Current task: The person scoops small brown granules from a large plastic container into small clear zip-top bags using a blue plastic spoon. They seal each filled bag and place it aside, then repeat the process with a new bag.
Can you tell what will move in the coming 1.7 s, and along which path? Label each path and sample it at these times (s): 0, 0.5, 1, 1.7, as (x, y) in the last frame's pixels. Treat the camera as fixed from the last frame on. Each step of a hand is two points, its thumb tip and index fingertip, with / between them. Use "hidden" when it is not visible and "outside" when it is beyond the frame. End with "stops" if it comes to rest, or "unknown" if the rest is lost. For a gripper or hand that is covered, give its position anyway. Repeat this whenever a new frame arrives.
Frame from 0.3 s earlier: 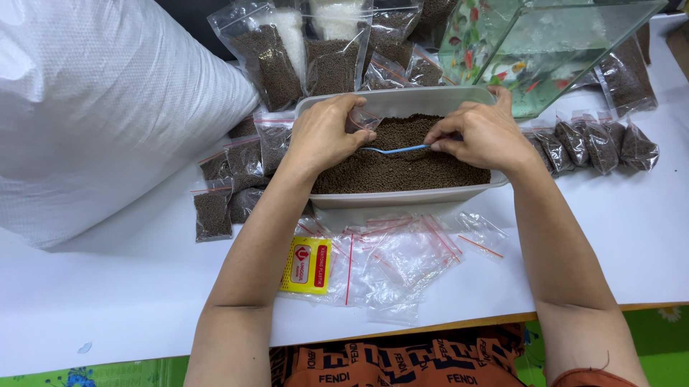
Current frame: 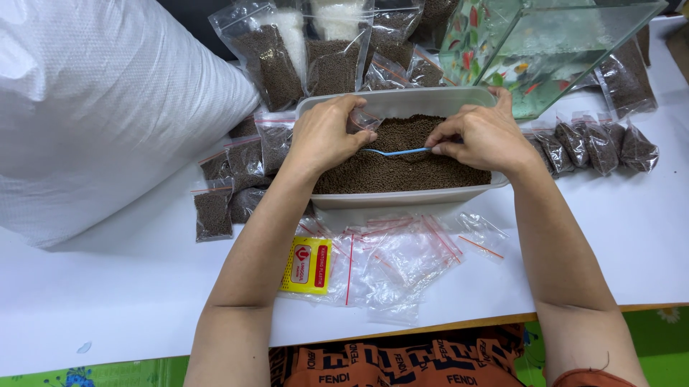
blue plastic spoon: (399, 153) (416, 132) (436, 107) (411, 153)
right hand: (434, 148)/(433, 144) (449, 127)/(448, 126) (489, 112)/(484, 109) (446, 150)/(447, 149)

